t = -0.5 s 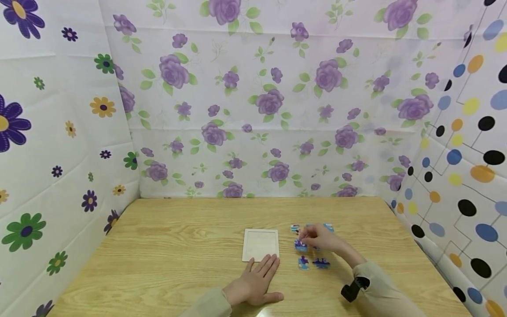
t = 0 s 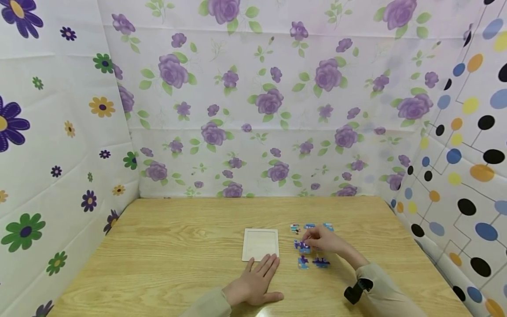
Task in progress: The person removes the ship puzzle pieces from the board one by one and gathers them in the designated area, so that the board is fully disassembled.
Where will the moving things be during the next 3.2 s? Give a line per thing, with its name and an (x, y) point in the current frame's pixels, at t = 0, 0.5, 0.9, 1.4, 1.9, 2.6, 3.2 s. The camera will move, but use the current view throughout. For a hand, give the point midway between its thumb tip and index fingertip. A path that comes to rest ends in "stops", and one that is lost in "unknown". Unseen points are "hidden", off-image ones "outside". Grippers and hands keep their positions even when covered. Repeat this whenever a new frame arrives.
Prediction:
blue and purple jigsaw piece: (305, 248) (307, 249) (315, 244) (323, 247) (330, 251) (336, 259) (343, 262)
right hand: (300, 239) (302, 241) (308, 235) (317, 238) (322, 242) (327, 249) (335, 253)

